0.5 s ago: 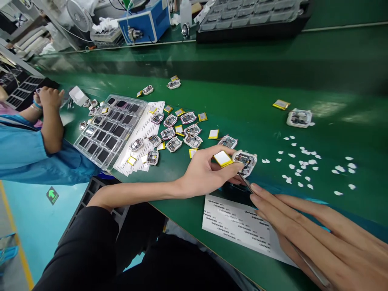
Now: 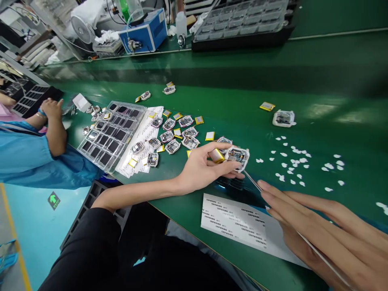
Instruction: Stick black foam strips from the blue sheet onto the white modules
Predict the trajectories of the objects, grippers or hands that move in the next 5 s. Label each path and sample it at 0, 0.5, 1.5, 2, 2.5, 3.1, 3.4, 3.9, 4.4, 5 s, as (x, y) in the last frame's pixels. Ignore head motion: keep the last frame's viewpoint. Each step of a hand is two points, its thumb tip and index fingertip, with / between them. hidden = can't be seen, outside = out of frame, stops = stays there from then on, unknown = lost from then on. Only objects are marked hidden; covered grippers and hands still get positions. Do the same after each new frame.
white module with yellow battery: (237, 158) (199, 99) (176, 100) stops
white module with yellow battery: (170, 90) (170, 90) (227, 106) (258, 199) (251, 195) (252, 204) (249, 207) (246, 211) (247, 213) (248, 208)
metal tweezers: (297, 231) (294, 233) (366, 254) (300, 227) (285, 227) (290, 218) (288, 219) (280, 221) (280, 231) (288, 211)
left hand: (246, 169)/(235, 151) (199, 98)/(197, 95) (232, 106)/(221, 116) (265, 197)/(273, 197) (250, 191)/(264, 193) (255, 199)/(258, 207) (256, 204)/(251, 210) (256, 212)/(248, 215) (258, 215)/(262, 224) (258, 211)/(259, 209)
right hand: (286, 224)/(269, 199) (284, 226)/(279, 223) (307, 218)/(284, 228) (276, 195)/(268, 188) (279, 204)/(252, 188) (268, 202)/(255, 193) (274, 203)/(257, 196) (273, 204)/(256, 201) (280, 215)/(273, 198) (295, 200)/(280, 176)

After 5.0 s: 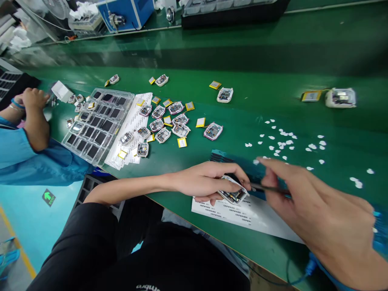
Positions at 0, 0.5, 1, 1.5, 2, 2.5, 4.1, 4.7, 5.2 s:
white module with yellow battery: (233, 190) (231, 181) (234, 179) (234, 179) (236, 174) hidden (247, 190) (250, 193) (251, 196)
metal tweezers: (270, 189) (266, 199) (265, 189) (264, 179) (280, 177) (322, 221) hidden hidden (308, 207)
left hand: (243, 192)/(244, 189) (235, 177)/(233, 172) (232, 180)/(235, 175) (236, 186)/(240, 176) (244, 186)/(245, 169) (248, 229)/(243, 227) (249, 203)/(269, 181) (251, 209)/(268, 179) (251, 210)/(269, 182)
right hand: (277, 178)/(264, 155) (270, 189)/(255, 176) unknown

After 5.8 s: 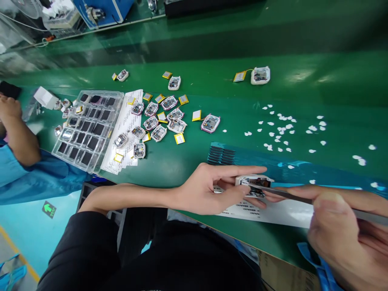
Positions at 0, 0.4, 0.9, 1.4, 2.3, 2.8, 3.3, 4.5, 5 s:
white module with yellow battery: (253, 186) (255, 169) (248, 178) (242, 183) (210, 124) (221, 133) (222, 142) (233, 144) (167, 72)
metal tweezers: (315, 203) (312, 198) (309, 193) (340, 186) (304, 201) (287, 208) (276, 209) (290, 208) (290, 208)
blue sheet with black foam strips: (291, 173) (291, 173) (291, 173) (304, 169) (292, 167) stops
left hand: (253, 191)/(268, 167) (252, 171)/(260, 161) (241, 172)/(237, 170) (239, 179)/(234, 175) (206, 126)/(214, 128) (228, 135)/(215, 140) (241, 144)/(209, 149) (251, 150)/(223, 142) (172, 84)/(175, 77)

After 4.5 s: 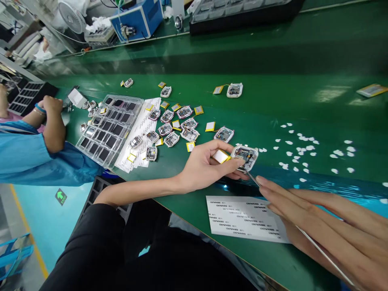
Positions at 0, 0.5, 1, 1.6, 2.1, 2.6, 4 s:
white module with yellow battery: (166, 91) (166, 91) (162, 88) (203, 89) (262, 181) (258, 182) (254, 187)
white module with yellow battery: (244, 158) (188, 87) (181, 90) stops
metal tweezers: (300, 230) (300, 230) (299, 230) (316, 225) (302, 211) (283, 223) (284, 210)
left hand: (263, 166)/(234, 155) (190, 94)/(193, 88) (166, 91)/(160, 84) (214, 77)/(210, 82) (269, 189)/(278, 181) (271, 179)/(272, 184) (259, 184)/(256, 177)

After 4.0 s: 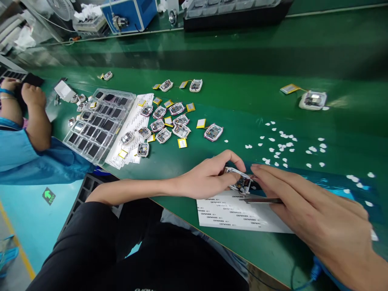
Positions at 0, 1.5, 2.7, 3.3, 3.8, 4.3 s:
white module with yellow battery: (239, 181) hidden (246, 215) (250, 213) (248, 185) (248, 185)
metal tweezers: (264, 200) (299, 182) (330, 221) (351, 217) (317, 193) (304, 191)
left hand: (243, 178)/(241, 171) (243, 240)/(240, 235) (248, 218)/(243, 210) (247, 213)/(245, 208) (249, 197)/(263, 177) (250, 197)/(264, 176)
right hand: (273, 183)/(262, 168) (292, 155)/(276, 183) (301, 199)/(295, 221) (334, 203)/(311, 212) (298, 177)/(281, 186) (297, 176)/(282, 189)

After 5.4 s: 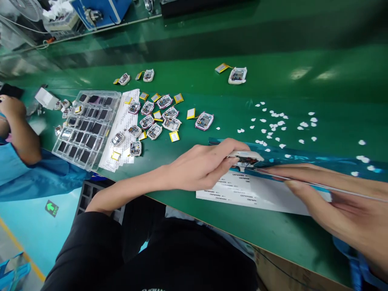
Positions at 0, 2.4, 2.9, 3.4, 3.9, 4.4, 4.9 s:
white module with yellow battery: (246, 159) (224, 134) (228, 141) (227, 136) (227, 136) (187, 78) (162, 80)
white module with yellow battery: (149, 75) (149, 75) (149, 75) (149, 75) (149, 75) (149, 75) (117, 76)
metal tweezers: (315, 185) (269, 194) (276, 195) (278, 191) (281, 187) (290, 193) (301, 201)
left hand: (239, 161)/(248, 153) (245, 136)/(210, 140) (249, 143)/(209, 143) (237, 138)/(223, 126) (231, 142)/(222, 126) (178, 86)/(186, 73) (127, 80)/(120, 75)
right hand: (285, 178)/(267, 174) (273, 191)/(243, 173) (273, 190)/(250, 173) unknown

